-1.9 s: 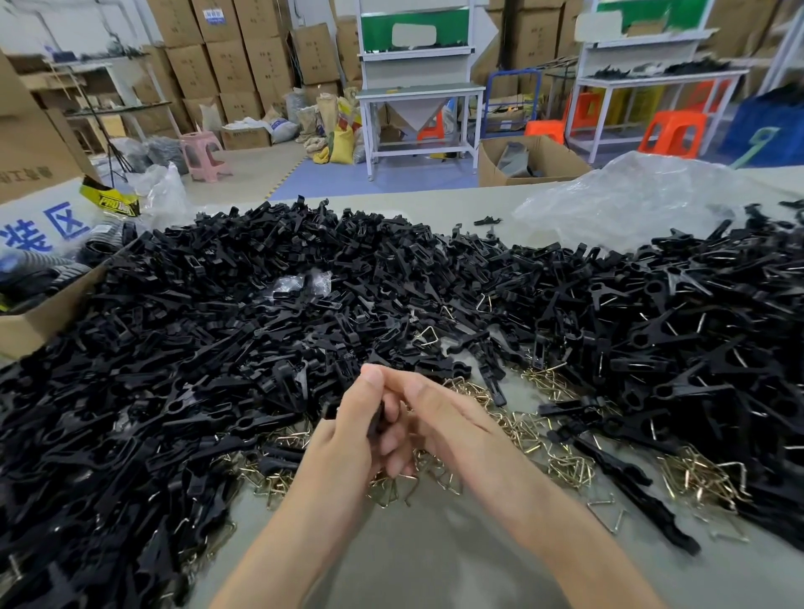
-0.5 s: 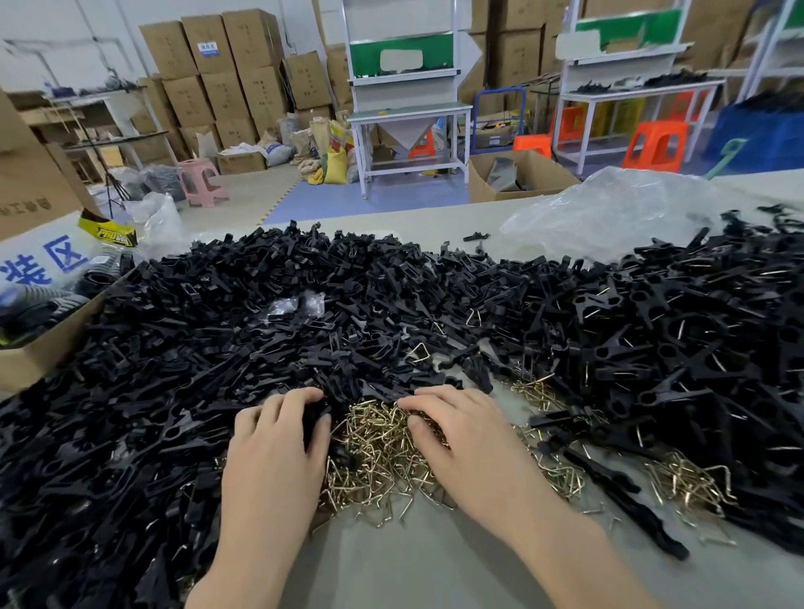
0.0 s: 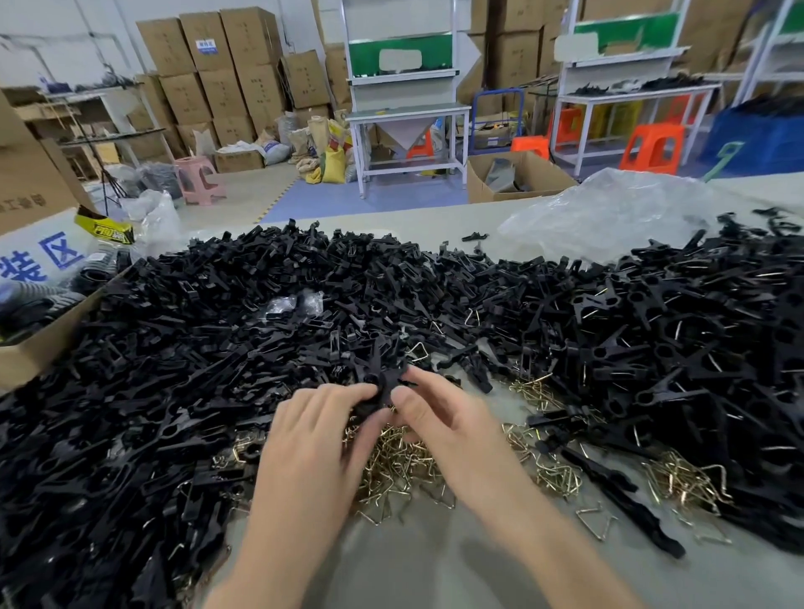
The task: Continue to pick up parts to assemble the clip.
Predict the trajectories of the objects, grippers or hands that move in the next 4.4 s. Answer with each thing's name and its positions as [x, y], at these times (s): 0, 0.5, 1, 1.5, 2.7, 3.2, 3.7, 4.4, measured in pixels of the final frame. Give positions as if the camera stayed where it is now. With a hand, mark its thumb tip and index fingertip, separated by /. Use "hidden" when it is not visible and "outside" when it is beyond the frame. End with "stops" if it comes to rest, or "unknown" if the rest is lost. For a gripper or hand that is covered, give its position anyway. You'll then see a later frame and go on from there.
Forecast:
black plastic clip: [387, 384] [427, 372] [413, 382] [394, 392] [441, 373] [443, 377] [443, 375] [399, 392]
black plastic clip half: hidden [263, 402] [367, 392] [380, 393] hidden hidden hidden hidden
left hand: [381, 412]/[367, 394] [297, 383]/[257, 354] [374, 402]/[384, 374] [368, 393]/[392, 419] [393, 448]/[381, 425] [366, 401]/[366, 399] [353, 395]/[361, 387] [347, 390]/[362, 377]
right hand: [393, 394]/[391, 364] [413, 388]/[417, 357] [409, 389]/[398, 366] [390, 405]/[388, 369] [442, 373]/[453, 357] [444, 369]/[454, 354] [441, 373]/[452, 356] [396, 407]/[414, 384]

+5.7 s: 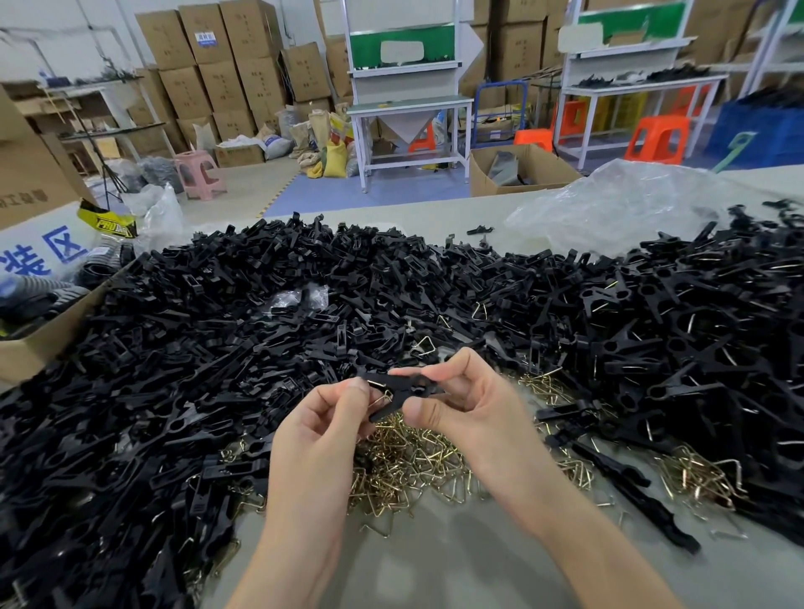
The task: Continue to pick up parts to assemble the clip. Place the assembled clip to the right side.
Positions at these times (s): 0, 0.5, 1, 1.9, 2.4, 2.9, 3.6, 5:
black plastic clip: [402, 388] [388, 404] [351, 416] hidden hidden hidden hidden hidden
left hand: [363, 383]/[378, 391] [411, 405]/[431, 420] [374, 383]/[380, 465] [441, 426]/[442, 398] [387, 441]/[366, 418] [356, 411]/[361, 396] [359, 400]/[364, 385] [383, 397]/[379, 370]
right hand: [401, 407]/[428, 384] [401, 424]/[404, 403] [378, 414]/[353, 395] [593, 302]/[573, 300] [403, 425]/[388, 385] [426, 402]/[404, 376] [404, 396]/[390, 387] [417, 386]/[409, 364]

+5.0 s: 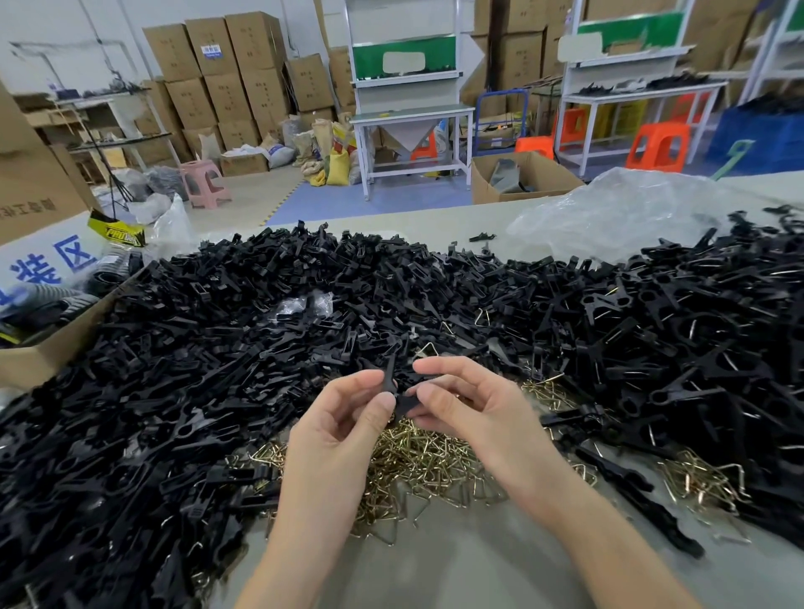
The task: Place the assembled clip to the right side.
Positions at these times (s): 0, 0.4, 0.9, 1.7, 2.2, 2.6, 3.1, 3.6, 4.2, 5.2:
black plastic clip: [397, 388] [410, 387] [420, 380] [472, 348] [450, 361] [447, 372] [408, 400] [402, 405] [404, 415] [353, 419]
brass wire spring: hidden hidden hidden hidden [397, 402] [383, 379] [383, 394] [385, 403] hidden hidden
left hand: [388, 402]/[384, 375] [387, 402]/[403, 380] [413, 411]/[409, 375] [416, 426]/[418, 430] [391, 404]/[400, 412] [374, 390]/[379, 379] [367, 384]/[376, 396] [372, 389]/[376, 407] [404, 407]/[396, 438] [390, 401]/[366, 439]
right hand: [421, 391]/[413, 369] [427, 387]/[423, 363] [415, 397]/[399, 370] [458, 361]/[456, 345] [437, 378]/[437, 354] [426, 392]/[428, 357] [409, 414]/[397, 377] [412, 424]/[397, 385] [415, 414]/[396, 385] [375, 456]/[376, 369]

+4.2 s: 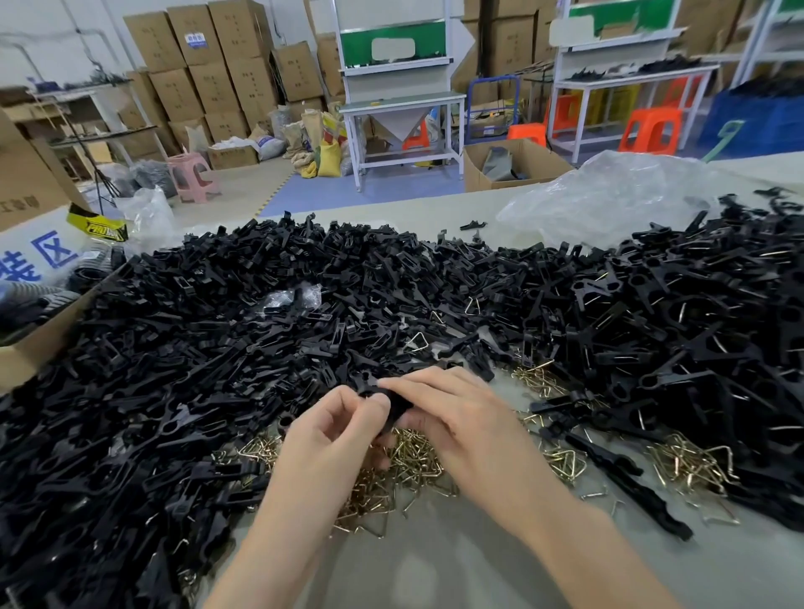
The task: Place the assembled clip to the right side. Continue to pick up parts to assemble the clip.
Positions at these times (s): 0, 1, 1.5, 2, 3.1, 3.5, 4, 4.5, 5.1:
black plastic clip: [391, 406] [337, 411] [363, 418] [527, 289] hidden hidden hidden hidden hidden
black plastic clip: hidden hidden hidden hidden hidden [334, 398] [417, 374] [429, 363] [434, 367]
black plastic clip half: hidden hidden hidden hidden hidden hidden hidden [281, 377] [358, 381]
left hand: [390, 398]/[383, 430] [374, 392]/[352, 431] [398, 402]/[405, 406] [365, 376]/[365, 360] [290, 372]/[302, 418] [292, 381]/[313, 417] [252, 377]/[258, 377] [299, 381]/[266, 320] [361, 383]/[357, 364]
right hand: [402, 405]/[382, 375] [361, 448]/[361, 360] [381, 452]/[352, 394] [493, 312]/[513, 274] [417, 400]/[388, 376] [345, 438]/[345, 374] [420, 368]/[422, 323] [439, 360]/[420, 340] [435, 358]/[407, 345]

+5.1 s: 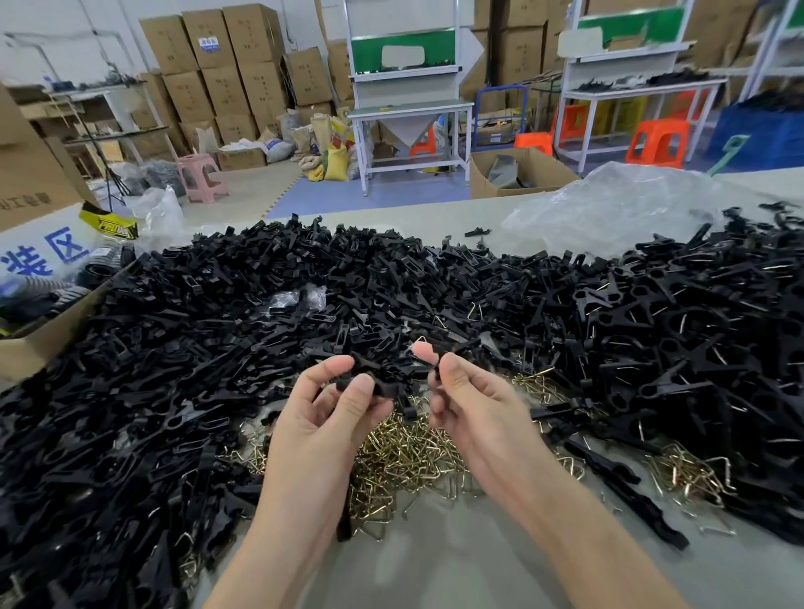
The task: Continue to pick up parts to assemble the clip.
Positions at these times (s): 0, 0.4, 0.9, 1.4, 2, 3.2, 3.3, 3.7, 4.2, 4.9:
black plastic clip: [436, 370] [416, 380] [405, 390] [407, 391] [407, 394] [453, 367] [453, 367] [439, 372] [406, 376] [405, 377]
black plastic clip half: [361, 382] [373, 380] [390, 385] hidden hidden hidden hidden hidden hidden hidden
brass wire spring: hidden hidden hidden hidden hidden hidden [372, 396] [374, 376] [361, 374] [373, 371]
left hand: [364, 383]/[360, 365] [362, 379]/[370, 387] [385, 396]/[390, 380] [388, 398]/[394, 380] [384, 394]/[396, 388] [389, 407]/[384, 406] [370, 398]/[376, 407] [365, 387]/[376, 389] [352, 380]/[373, 382] [371, 382]/[387, 371]
right hand: [436, 361]/[410, 348] [414, 376]/[400, 360] [402, 388]/[391, 359] [405, 385]/[393, 351] [405, 389]/[395, 348] [467, 350]/[462, 341] [466, 349]/[462, 340] [448, 359]/[441, 344] [416, 391]/[411, 363] [413, 389]/[410, 360]

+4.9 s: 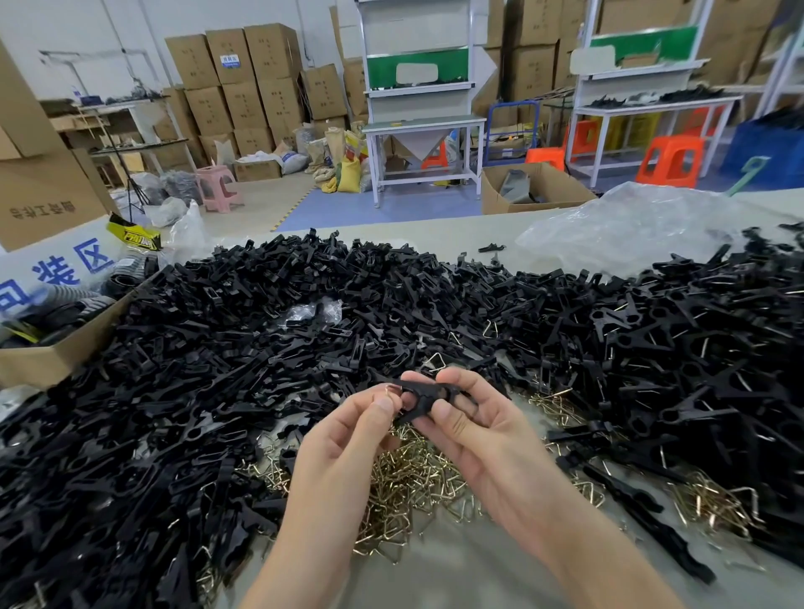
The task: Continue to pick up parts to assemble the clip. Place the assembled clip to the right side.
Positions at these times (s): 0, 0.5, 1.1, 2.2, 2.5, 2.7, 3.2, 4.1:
black plastic clip: [425, 397] [424, 397] [423, 401] [369, 442] [371, 442] [372, 448] hidden hidden
brass wire spring: [393, 390] [401, 395] [406, 401] hidden hidden hidden hidden hidden
left hand: [392, 402]/[407, 390] [395, 410]/[418, 398] [415, 408]/[424, 405] [398, 414]/[421, 459] [404, 415]/[417, 452] [396, 419]/[433, 424] [459, 456]/[451, 424] [393, 454]/[378, 432]
right hand: [432, 409]/[430, 379] [434, 409]/[427, 378] [435, 409]/[420, 378] [397, 451]/[370, 406] [396, 464]/[374, 419] [395, 469]/[365, 418] [656, 338]/[580, 332] [423, 453]/[424, 416]

